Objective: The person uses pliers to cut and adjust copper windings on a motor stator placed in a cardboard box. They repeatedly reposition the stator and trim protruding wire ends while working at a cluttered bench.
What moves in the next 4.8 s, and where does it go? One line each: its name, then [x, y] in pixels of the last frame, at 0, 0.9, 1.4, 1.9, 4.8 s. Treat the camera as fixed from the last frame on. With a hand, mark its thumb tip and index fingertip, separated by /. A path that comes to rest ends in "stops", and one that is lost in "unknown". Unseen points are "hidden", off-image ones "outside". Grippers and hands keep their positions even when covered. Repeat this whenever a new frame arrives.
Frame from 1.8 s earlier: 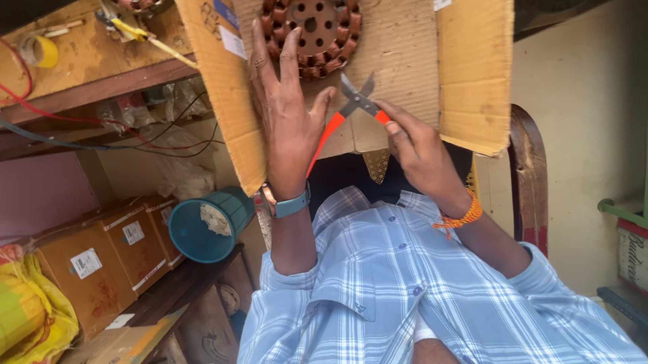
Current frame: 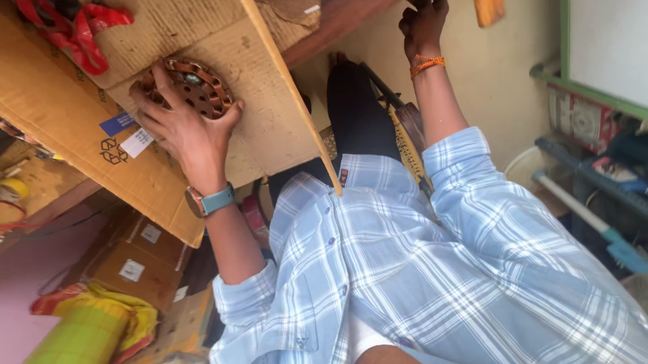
orange-handled cutting pliers: hidden [510, 334] [376, 173] [236, 6] [238, 108]
copper-wound motor stator: [190, 91] [156, 96] outside [53, 65] [164, 13]
grey plastic spool: hidden [463, 212] [198, 64] outside outside
left hand: [240, 110]/[154, 64] [226, 96]/[108, 52] outside [183, 118]/outside outside
right hand: outside [552, 315]/[536, 303] [256, 85]/[257, 67] [205, 36]/outside [286, 123]/[265, 113]

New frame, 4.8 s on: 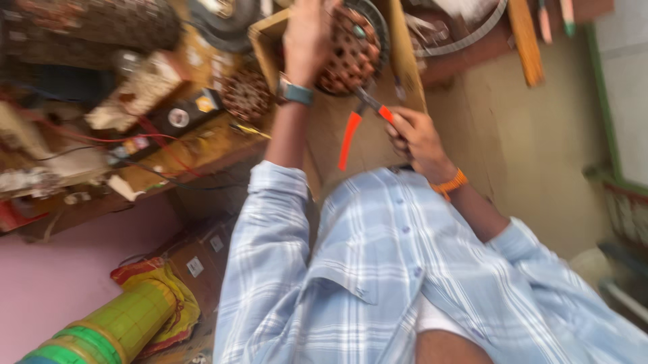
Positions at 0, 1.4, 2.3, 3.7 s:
orange-handled cutting pliers: [367, 106] [371, 92] [374, 97] [385, 88]
copper-wound motor stator: [346, 51] [344, 44] [348, 43] [352, 30]
left hand: [328, 5]/outside [300, 21]/[294, 10] [359, 141]/[350, 152] outside
right hand: [395, 117]/[379, 114] [398, 94]/[385, 90] [379, 106]/[351, 121] [376, 105]/[379, 99]

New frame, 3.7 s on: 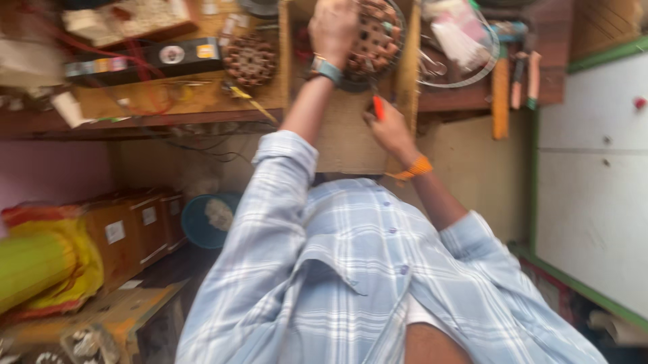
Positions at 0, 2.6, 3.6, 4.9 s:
orange-handled cutting pliers: [377, 101] [458, 105] [459, 101] [430, 108]
copper-wound motor stator: [367, 36] [348, 19] stops
left hand: outside outside outside [282, 21]/outside
right hand: [365, 113]/[368, 110] [431, 108]/[433, 100] [431, 105]/[432, 100] [412, 118]/[421, 104]

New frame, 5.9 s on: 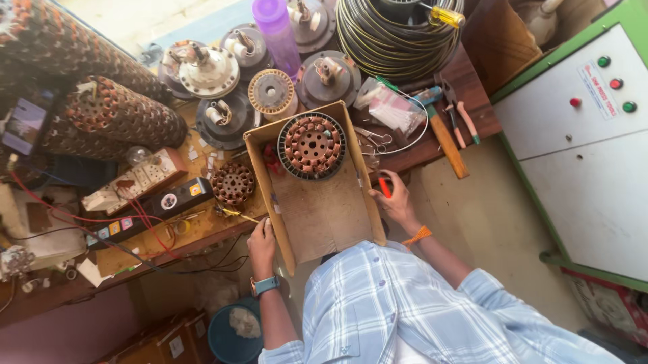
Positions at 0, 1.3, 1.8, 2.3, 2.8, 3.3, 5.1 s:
orange-handled cutting pliers: [383, 182] [374, 165] [355, 157] [390, 138] [348, 162] [334, 179] [316, 192]
open cardboard box: [316, 187] [314, 191] [302, 187] stops
left hand: [268, 220]/[265, 215] [272, 231]/[274, 235] [268, 225]/[270, 233] [267, 220]/[259, 219] [333, 179]/[349, 180] [300, 174]/[278, 154] unknown
right hand: [372, 190]/[384, 172] [372, 175]/[377, 150] [353, 166]/[352, 147] [403, 136]/[398, 133] [357, 165]/[352, 154] [355, 185]/[345, 174] [334, 193]/[332, 190]

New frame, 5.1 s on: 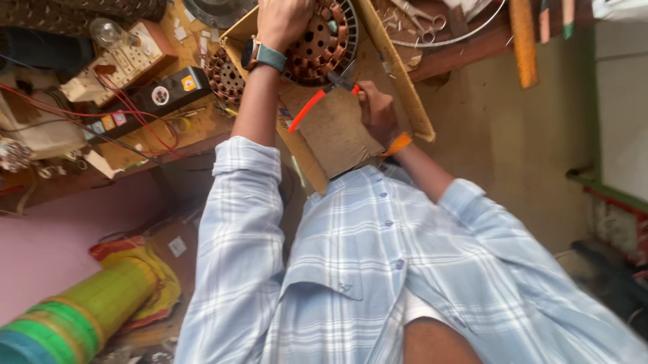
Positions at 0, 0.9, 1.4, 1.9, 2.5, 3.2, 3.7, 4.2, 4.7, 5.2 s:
orange-handled cutting pliers: [339, 87] [337, 79] [340, 81] [347, 80] [334, 86] [335, 96] [367, 91] [391, 82] [389, 81] [371, 84]
right hand: [362, 90]/[359, 85] [360, 90]/[354, 83] [367, 103]/[359, 82] [354, 97]/[329, 106] [345, 94]/[316, 112] [327, 111]/[332, 114] [364, 107]/[356, 107] [409, 86]/[397, 72] [400, 85]/[392, 69] [389, 90]/[381, 71]

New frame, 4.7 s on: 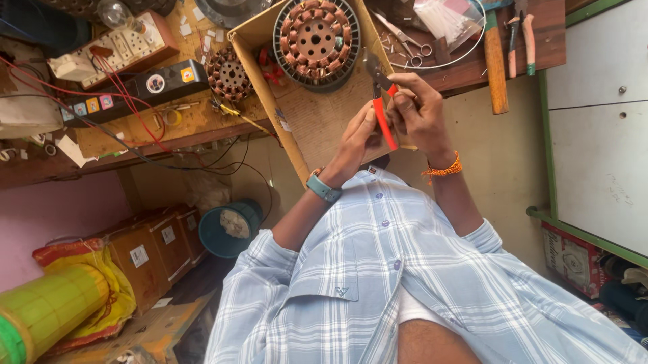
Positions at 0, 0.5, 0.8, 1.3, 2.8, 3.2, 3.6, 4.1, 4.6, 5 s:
orange-handled cutting pliers: [383, 91] [365, 93] [350, 98] [340, 87] [347, 83] [351, 81] [355, 86] [356, 92] [352, 95] [349, 95]
left hand: [367, 110]/[389, 109] [338, 104]/[356, 129] [309, 78]/[306, 74] outside [284, 13]/[282, 5] [190, 58]/[188, 55] unknown
right hand: [393, 94]/[387, 79] [383, 99]/[376, 82] [370, 105]/[360, 94] [362, 95]/[352, 97] [367, 85]/[362, 87] [376, 90]/[366, 87] [379, 94]/[372, 94] [379, 96]/[373, 97] [376, 99]/[369, 99] [372, 98]/[365, 99]

